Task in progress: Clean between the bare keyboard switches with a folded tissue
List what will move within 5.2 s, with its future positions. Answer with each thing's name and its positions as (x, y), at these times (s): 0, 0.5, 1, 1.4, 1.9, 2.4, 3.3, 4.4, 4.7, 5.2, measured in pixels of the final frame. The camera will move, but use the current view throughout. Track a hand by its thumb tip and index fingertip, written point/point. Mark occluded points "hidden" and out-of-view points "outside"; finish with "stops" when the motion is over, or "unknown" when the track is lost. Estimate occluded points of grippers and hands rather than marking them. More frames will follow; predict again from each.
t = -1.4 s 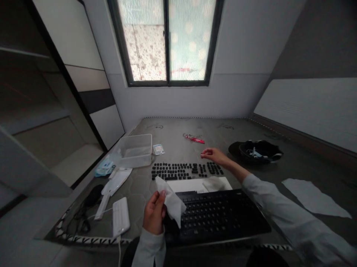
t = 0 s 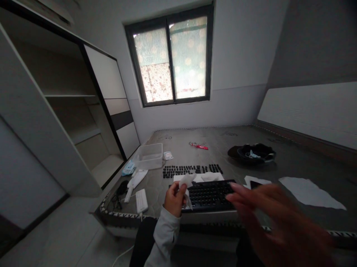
white tissue: (186, 185) (190, 185) (191, 187) (192, 191) (191, 192) (199, 189) (199, 188) (198, 193) (196, 194) (195, 193)
left hand: (186, 185)/(186, 186) (189, 184)/(188, 186) (186, 184)/(188, 184) (190, 188)/(190, 186) (194, 191)/(192, 189) (197, 192)/(199, 193) (197, 192)/(197, 191) (197, 194)/(197, 195) (196, 196)/(199, 198) (198, 197)/(200, 199)

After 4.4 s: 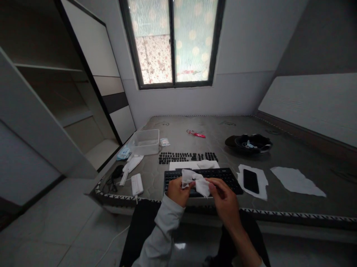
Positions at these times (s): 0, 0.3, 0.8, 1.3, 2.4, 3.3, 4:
small black keycap: hidden hidden (198, 183) (197, 184) (209, 180) (216, 168) (217, 170)
left hand: (194, 182)/(194, 183) (193, 184)/(196, 186) (195, 185)/(196, 187) (197, 184)/(194, 185) (191, 176)/(190, 180) (193, 181)/(193, 183) (193, 181)/(193, 184)
right hand: (209, 185)/(205, 179) (201, 185)/(197, 180) (201, 188)/(197, 180) (202, 192)/(197, 184) (209, 181)/(211, 180) (216, 168)/(216, 169) (217, 169)/(219, 171)

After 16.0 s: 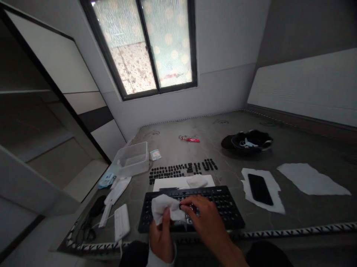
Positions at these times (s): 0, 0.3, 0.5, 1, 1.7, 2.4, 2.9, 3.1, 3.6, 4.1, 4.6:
white tissue: (167, 208) (189, 220) (182, 224) (178, 224) (173, 220) (176, 222) (176, 226) (176, 225) (178, 226) (177, 220) (173, 218)
small black keycap: (180, 206) hidden hidden hidden hidden hidden hidden hidden (183, 214) hidden hidden
right hand: (184, 207)/(181, 208) (185, 217)/(181, 220) (183, 220)/(177, 224) (183, 208)/(181, 205) (175, 214)/(168, 209) (176, 208)/(170, 205) (174, 217)/(170, 212) (175, 212)/(169, 211) (177, 218)/(178, 221) (179, 212)/(178, 205) (177, 213)/(175, 209)

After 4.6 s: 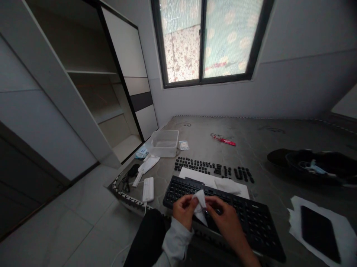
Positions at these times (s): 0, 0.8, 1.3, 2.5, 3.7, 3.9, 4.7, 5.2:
small black keycap: hidden hidden (213, 205) (251, 197) (249, 203) stops
right hand: (206, 204)/(203, 199) (208, 204)/(207, 206) (208, 207)/(210, 206) (253, 200)/(251, 195) (252, 206)/(248, 202) (251, 206)/(248, 202) (251, 205)/(251, 204) (253, 206)/(263, 210)

